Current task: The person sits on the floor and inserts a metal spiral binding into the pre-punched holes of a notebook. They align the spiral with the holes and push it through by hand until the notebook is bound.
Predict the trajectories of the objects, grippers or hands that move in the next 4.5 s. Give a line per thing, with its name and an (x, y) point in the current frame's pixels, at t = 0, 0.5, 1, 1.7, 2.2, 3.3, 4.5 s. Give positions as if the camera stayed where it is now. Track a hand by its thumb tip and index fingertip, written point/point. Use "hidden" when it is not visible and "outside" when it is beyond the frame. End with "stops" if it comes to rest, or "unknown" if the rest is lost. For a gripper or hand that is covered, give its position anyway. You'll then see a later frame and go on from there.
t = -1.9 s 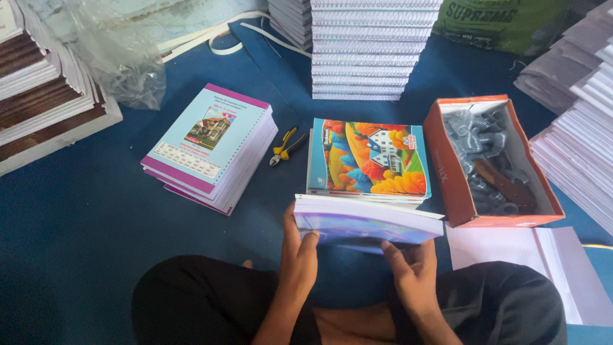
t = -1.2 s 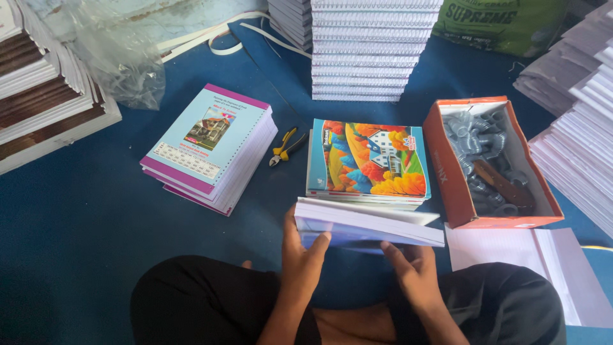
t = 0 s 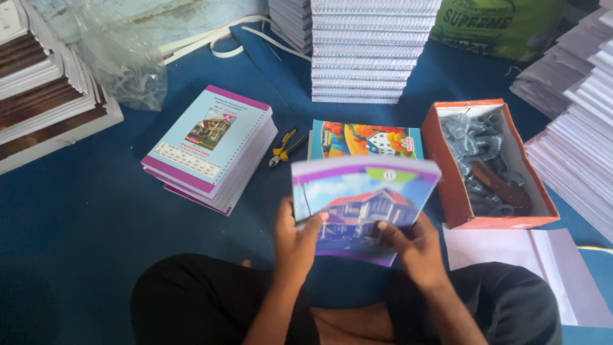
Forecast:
purple notebook with house cover: (359, 211) (340, 165) (342, 164) (368, 159) (374, 128) (381, 135) (379, 135)
left hand: (324, 215)/(313, 202) (311, 185)/(301, 169) (314, 174)/(303, 164) (253, 135)/(287, 143) (310, 149)/(307, 135) (326, 142)/(311, 122) (320, 143)/(313, 130)
right hand: (383, 226)/(390, 201) (407, 185)/(402, 182) (421, 186)/(393, 171) (418, 170)/(416, 142) (429, 137)/(433, 114) (430, 152)/(433, 126) (422, 149)/(429, 132)

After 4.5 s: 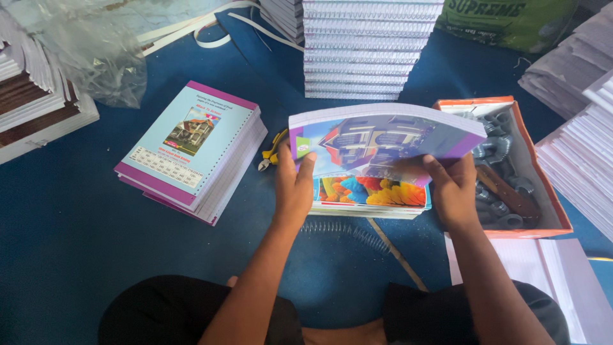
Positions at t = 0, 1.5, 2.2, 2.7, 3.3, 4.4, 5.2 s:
purple notebook with house cover: (379, 144) (375, 145) (370, 163) (369, 164) (369, 166) (366, 170) (366, 170)
metal spiral binding coil: (340, 228) (340, 228) (340, 228) (340, 228) (340, 228) (341, 228) (302, 254)
left hand: (313, 153)/(305, 137) (313, 150)/(302, 131) (320, 160)/(307, 151) (320, 160)/(309, 152) (324, 154)/(297, 139) (336, 248)/(329, 246) (345, 252)/(344, 230)
right hand: (428, 159)/(436, 139) (426, 157)/(429, 138) (418, 159)/(417, 144) (414, 162)/(422, 151) (413, 158)/(440, 142) (375, 248)/(378, 253) (359, 251)/(355, 243)

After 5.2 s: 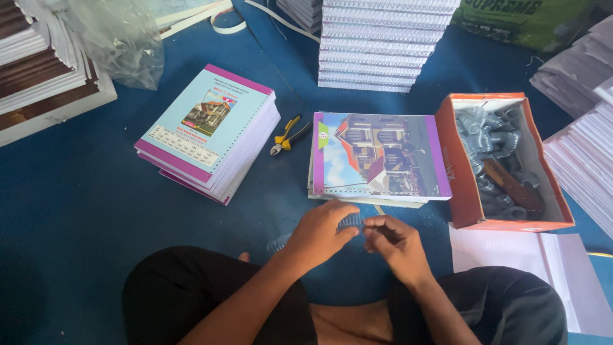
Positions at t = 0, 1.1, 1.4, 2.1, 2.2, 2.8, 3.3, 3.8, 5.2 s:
metal spiral binding coil: (316, 232) (330, 233) (330, 232) (268, 214) (260, 221) (265, 219) (270, 220) (278, 219) (284, 218)
left hand: (357, 232)/(356, 211) (368, 236)/(372, 231) (370, 240)/(377, 227) (307, 193)/(306, 186) (304, 193)/(303, 190) (310, 191)/(308, 194) (312, 192)/(308, 197) (312, 187)/(313, 194) (315, 184)/(318, 195)
right hand: (369, 233)/(365, 225) (384, 225)/(383, 232) (385, 224)/(384, 231) (356, 222)/(349, 224) (346, 221)/(342, 224) (333, 214)/(329, 217) (321, 203)/(315, 207) (319, 196)/(310, 204) (322, 194)/(310, 206)

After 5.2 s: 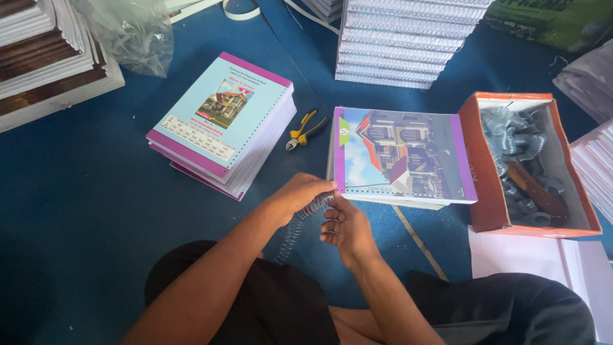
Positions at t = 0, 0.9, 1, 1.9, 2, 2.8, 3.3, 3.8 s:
metal spiral binding coil: (300, 218) (291, 217) (291, 218) (299, 220) (299, 220) (289, 209) (288, 211) (285, 212)
left hand: (333, 183)/(335, 195) (333, 188)/(330, 190) (332, 187)/(330, 194) (333, 179)/(336, 194) (332, 184)/(333, 192) (329, 195)/(322, 189) (321, 189)/(320, 201) (324, 205)/(324, 194)
right hand: (340, 194)/(327, 205) (341, 193)/(333, 195) (341, 193)/(332, 196) (339, 184)/(331, 209) (339, 184)/(332, 210) (336, 197)/(334, 194) (345, 193)/(331, 195) (345, 191)/(329, 194)

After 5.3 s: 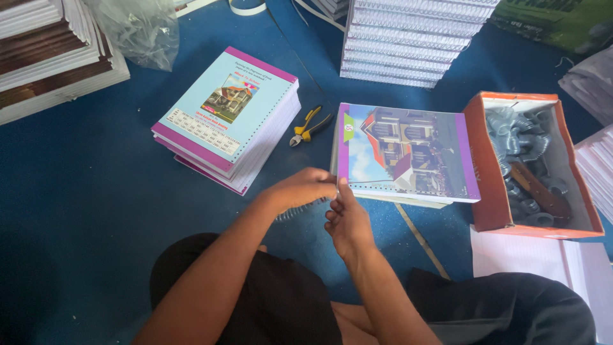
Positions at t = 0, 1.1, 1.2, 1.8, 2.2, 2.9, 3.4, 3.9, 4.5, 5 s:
left hand: (335, 191)/(339, 190) (329, 191)/(327, 193) (330, 191)/(328, 192) (328, 185)/(326, 190) (331, 193)/(329, 192) (334, 193)/(329, 187) (334, 189)/(330, 193) (333, 198)/(329, 180) (329, 201)/(329, 185) (332, 201)/(330, 186)

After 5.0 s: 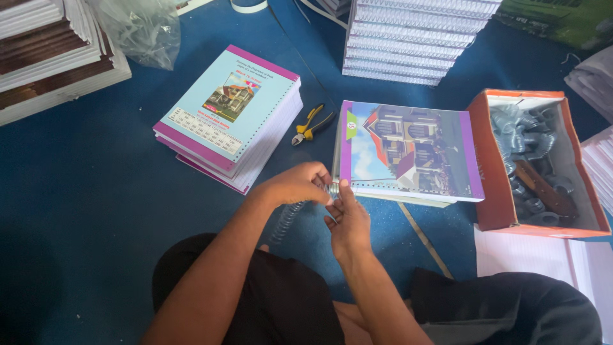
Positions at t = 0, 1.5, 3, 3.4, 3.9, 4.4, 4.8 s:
left hand: (332, 200)/(330, 185) (332, 197)/(328, 187) (334, 201)/(330, 183) (334, 185)/(329, 192) (337, 192)/(329, 200) (328, 206)/(329, 185) (333, 200)/(331, 186)
right hand: (345, 183)/(337, 194) (359, 182)/(343, 189) (353, 181)/(351, 186) (347, 190)/(341, 186) (359, 185)/(343, 189) (364, 185)/(351, 191) (365, 180)/(349, 192)

